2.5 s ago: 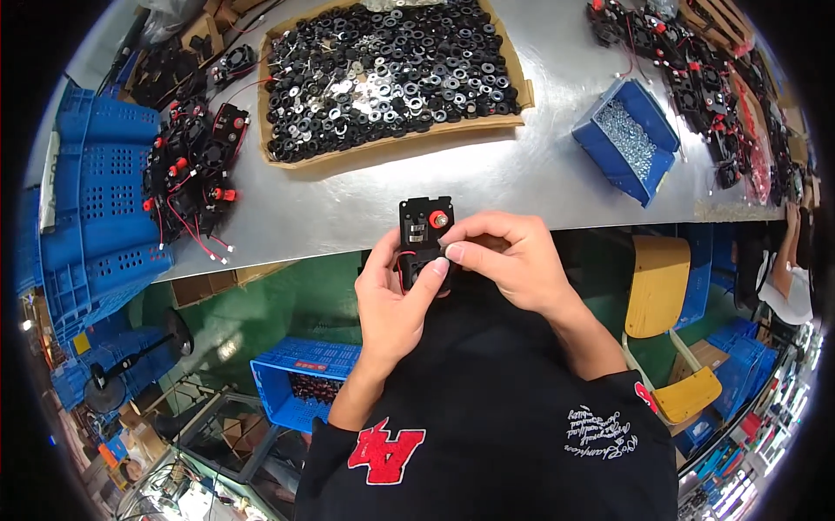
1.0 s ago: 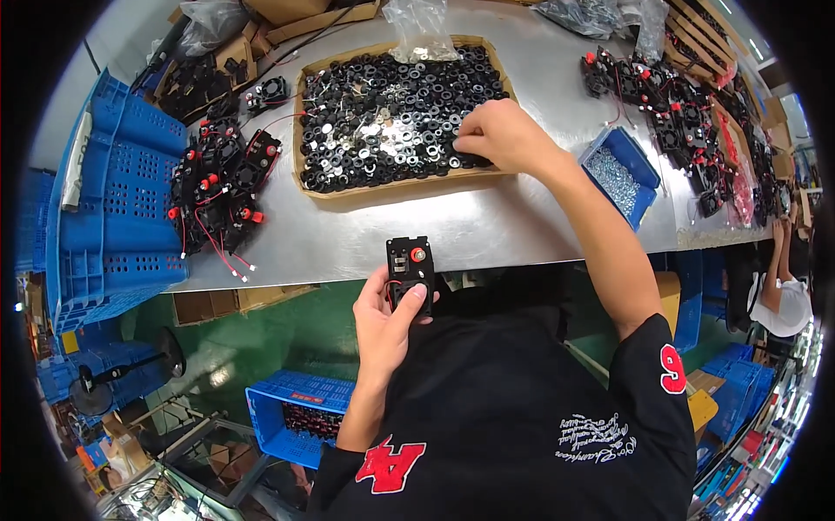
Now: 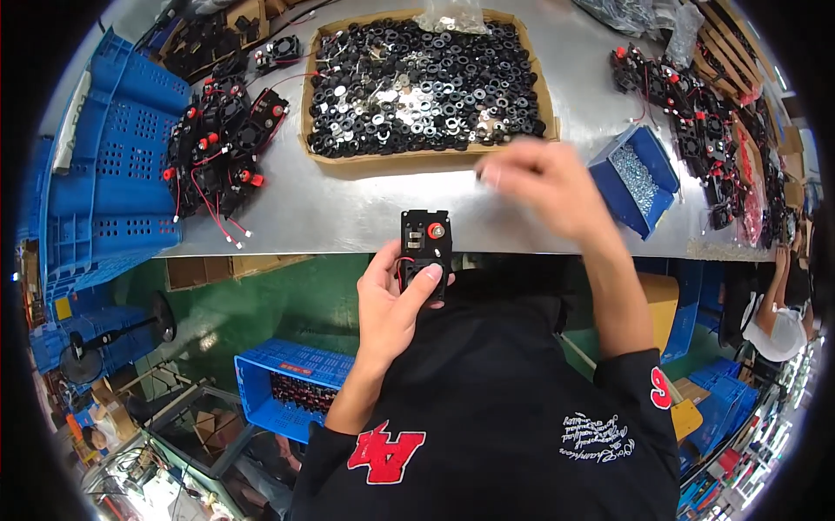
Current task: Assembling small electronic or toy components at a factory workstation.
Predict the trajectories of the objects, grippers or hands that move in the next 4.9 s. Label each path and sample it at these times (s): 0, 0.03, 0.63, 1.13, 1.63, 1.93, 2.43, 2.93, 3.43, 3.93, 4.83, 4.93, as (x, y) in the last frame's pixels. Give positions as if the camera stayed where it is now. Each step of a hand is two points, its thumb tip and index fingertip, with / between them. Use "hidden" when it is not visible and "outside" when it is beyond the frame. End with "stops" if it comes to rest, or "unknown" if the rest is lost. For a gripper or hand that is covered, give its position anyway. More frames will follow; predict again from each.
black fan panel assembly with red terminal: (425, 254) (424, 254) (446, 255) (453, 255) (447, 252) (458, 253) (460, 245) (462, 233) stops
black plastic washer: (480, 173) (470, 205) (461, 255) (460, 256) (457, 251) (467, 253) (470, 247) (473, 235) (467, 236) (470, 237) stops
silver metal washer: hidden hidden hidden hidden hidden (536, 240) (534, 223) (532, 208) (529, 193) (518, 207) (495, 236) (492, 239)
left hand: (438, 266)/(428, 239) (441, 265)/(431, 237) (459, 268)/(447, 238) (451, 263)/(459, 244) (451, 261)/(452, 242) (463, 264)/(462, 243) (469, 257)/(464, 234) (471, 245)/(466, 223) (465, 246)/(460, 224) (472, 247)/(463, 226) stops
right hand: (491, 174)/(486, 169) (486, 196)/(480, 188) (509, 251)/(504, 236) (531, 249)/(521, 238) (533, 249)/(529, 239) (536, 239)/(523, 226) (528, 211)/(518, 200) (534, 205)/(524, 190) (538, 193)/(527, 181) (515, 221)/(508, 208) (513, 243)/(508, 226) (506, 241)/(500, 224)

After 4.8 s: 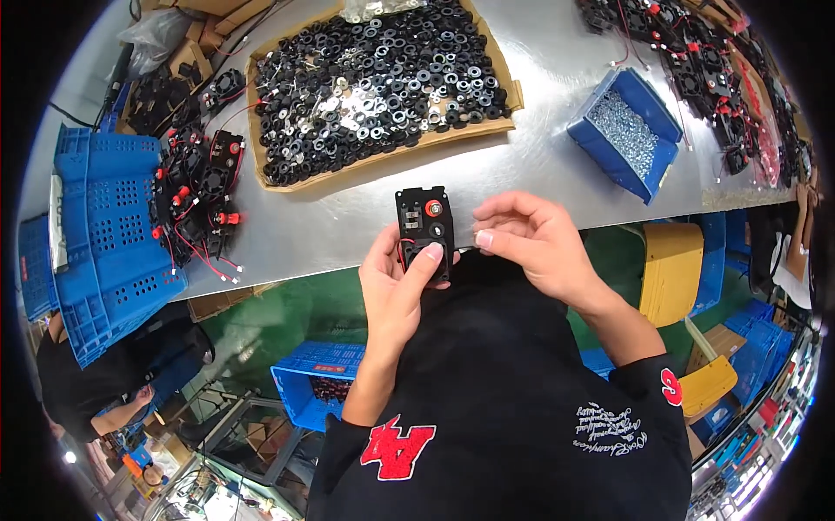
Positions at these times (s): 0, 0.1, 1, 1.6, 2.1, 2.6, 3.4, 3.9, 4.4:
black fan panel assembly with red terminal: (425, 232) (427, 232) (425, 240) (433, 240) (419, 239) (431, 242) (455, 245) (457, 250) (455, 252)
silver metal washer: (463, 233) (460, 237) (437, 243) (444, 240) (428, 239) (440, 243) hidden hidden hidden
left hand: (439, 244)/(430, 220) (444, 245)/(431, 219) (441, 257)/(433, 230) (444, 255)/(434, 226) (431, 253)/(424, 224) (440, 258)/(435, 229) (473, 270)/(451, 233) (477, 265)/(443, 228) (470, 262)/(435, 228)
right hand: (486, 236)/(479, 216) (475, 237)/(468, 217) (579, 175)/(585, 168) (623, 126)/(630, 123) (620, 126)/(624, 123) (620, 164)/(620, 155) (504, 265)/(483, 245) (491, 250)/(494, 244) (489, 259)/(486, 238)

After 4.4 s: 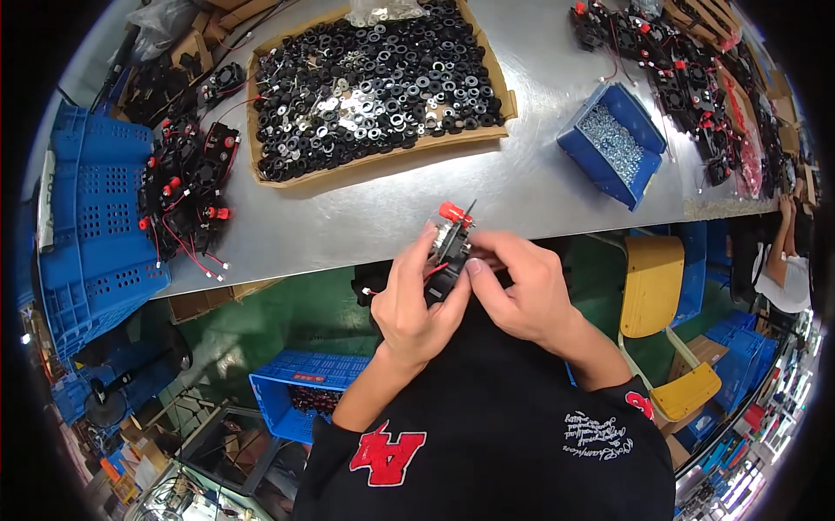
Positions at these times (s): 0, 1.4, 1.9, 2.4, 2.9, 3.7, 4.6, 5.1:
black fan panel assembly with red terminal: (447, 253) (437, 242) (420, 255) (378, 267) (131, 187) hidden hidden hidden
black fan panel assembly with red terminal: hidden hidden hidden hidden hidden hidden (345, 293) (363, 301)
left hand: (461, 264)/(430, 228) (430, 257)/(440, 228) (389, 266)/(437, 232) (355, 285)/(386, 238) (142, 187)/(119, 195) (200, 206)/(167, 204) (343, 280)/(344, 255) (330, 281)/(363, 272)
right hand: (481, 260)/(478, 240) (494, 253)/(485, 238) (500, 234)/(496, 223) (484, 261)/(479, 254) (486, 287)/(480, 274) (702, 97)/(692, 88) (355, 169)/(360, 154) (357, 61)/(365, 52)

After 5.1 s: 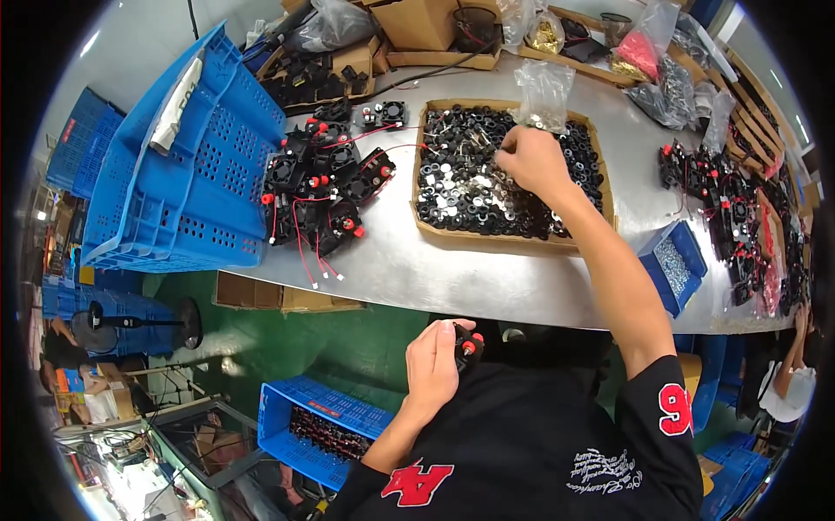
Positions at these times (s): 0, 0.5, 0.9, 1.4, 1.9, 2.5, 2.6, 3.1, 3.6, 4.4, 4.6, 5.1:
black fan panel assembly with red terminal: (465, 346) (492, 350) (461, 349) (458, 353) (466, 352) (471, 351) (475, 350) (474, 338) (477, 338) (516, 361) (527, 357) (549, 322)
black terminal post with metal stud: hidden (500, 314) (463, 318) (465, 315) (474, 313) (478, 318) (482, 318) (479, 305) (480, 306) (534, 318) (543, 318) (601, 300)
left hand: (445, 321)/(467, 323) (490, 313)/(500, 303) (454, 305)/(475, 310) (457, 311)/(476, 306) (461, 309)/(479, 303) (467, 311)/(483, 308) (470, 312)/(488, 310) (470, 301)/(486, 299) (470, 300)/(487, 298) (523, 313)/(531, 311) (531, 310)/(532, 301) (550, 333)/(555, 303)
right hand: (508, 151)/(513, 144) (515, 313)/(507, 293) (535, 181)/(532, 171) (556, 157)/(556, 151) (563, 182)/(560, 171) (586, 175)/(579, 165) (585, 175)/(577, 165) (563, 176)/(563, 167) (529, 196)/(532, 191) (547, 320)/(539, 304) (556, 322)/(545, 309) (609, 304)/(595, 286)

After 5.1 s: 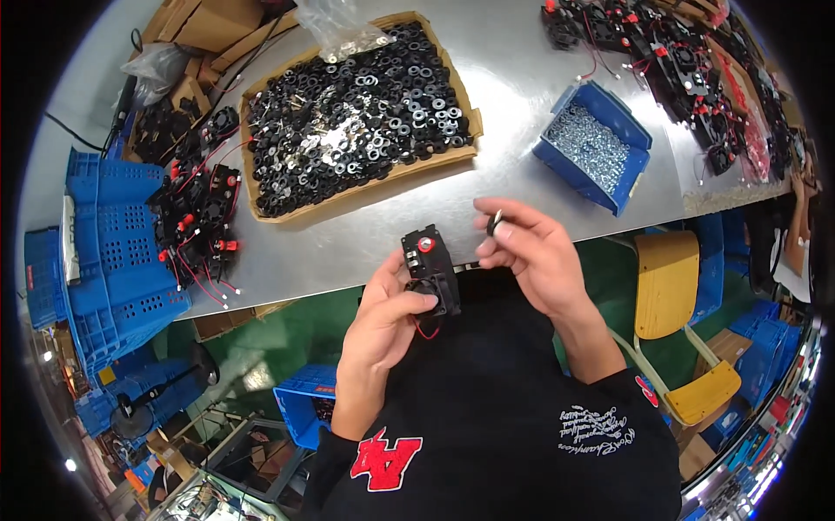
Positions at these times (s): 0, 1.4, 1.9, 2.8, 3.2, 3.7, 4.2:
black fan panel assembly with red terminal: (431, 270) (455, 286) (426, 291) (376, 280) (394, 267) (418, 259) (418, 260)
black terminal post with metal stud: (494, 223) (462, 284) (434, 290) (384, 275) (396, 270) (412, 264) (428, 258)
left hand: (427, 287)/(440, 241) (463, 308)/(464, 264) (434, 313)/(439, 269) (392, 297)/(388, 264) (414, 285)/(402, 250) (439, 286)/(424, 247) (434, 285)/(425, 248)
right hand: (505, 225)/(484, 206) (489, 275)/(478, 262) (468, 265)/(456, 252) (377, 178)/(378, 164) (417, 265)/(412, 254) (445, 267)/(435, 250) (607, 139)/(609, 129)

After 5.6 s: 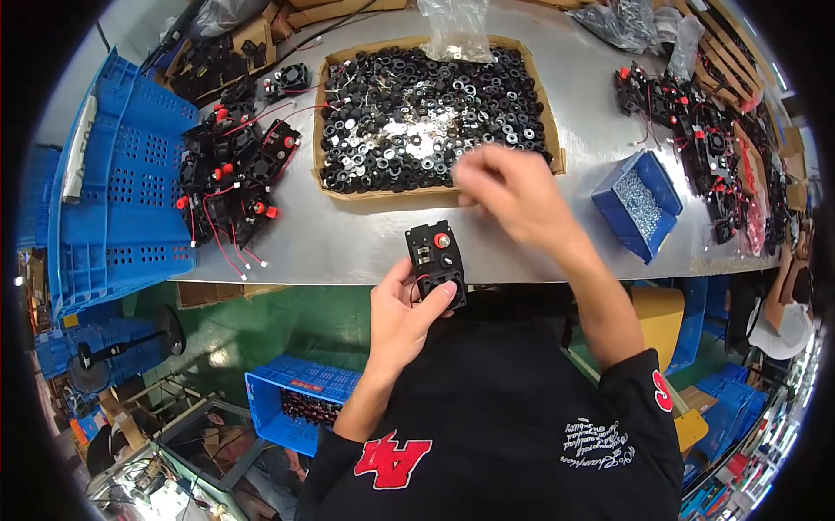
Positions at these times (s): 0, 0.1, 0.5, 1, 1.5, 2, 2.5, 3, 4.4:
black fan panel assembly with red terminal: (437, 263) (440, 263) (460, 265) (474, 268) (499, 273) (490, 271) (492, 259) (412, 239) (480, 263)
black terminal post with metal stud: (447, 260) (451, 259) (466, 261) (484, 264) (507, 271) (501, 268) (504, 257) (418, 231) (491, 255)
silver metal washer: hidden hidden (477, 260) (484, 265) (507, 271) (501, 268) (504, 259) (418, 231) hidden
small silver nut: hidden hidden hidden hidden hidden hidden (514, 261) (534, 266) (498, 257)
left hand: (452, 285)/(442, 253) (458, 284)/(447, 251) (478, 286)/(467, 251) (491, 289)/(481, 260) (506, 296)/(506, 266) (507, 296)/(500, 262) (510, 282)/(498, 249) (429, 254)/(419, 232) (494, 283)/(468, 243)
right hand: (465, 171)/(463, 173) (473, 231)/(470, 228) (488, 261)/(480, 249) (647, 208)/(649, 198) (634, 197)/(635, 192) (646, 217)/(643, 206) (525, 268)/(524, 256) (550, 272)/(551, 264) (512, 263)/(513, 249)

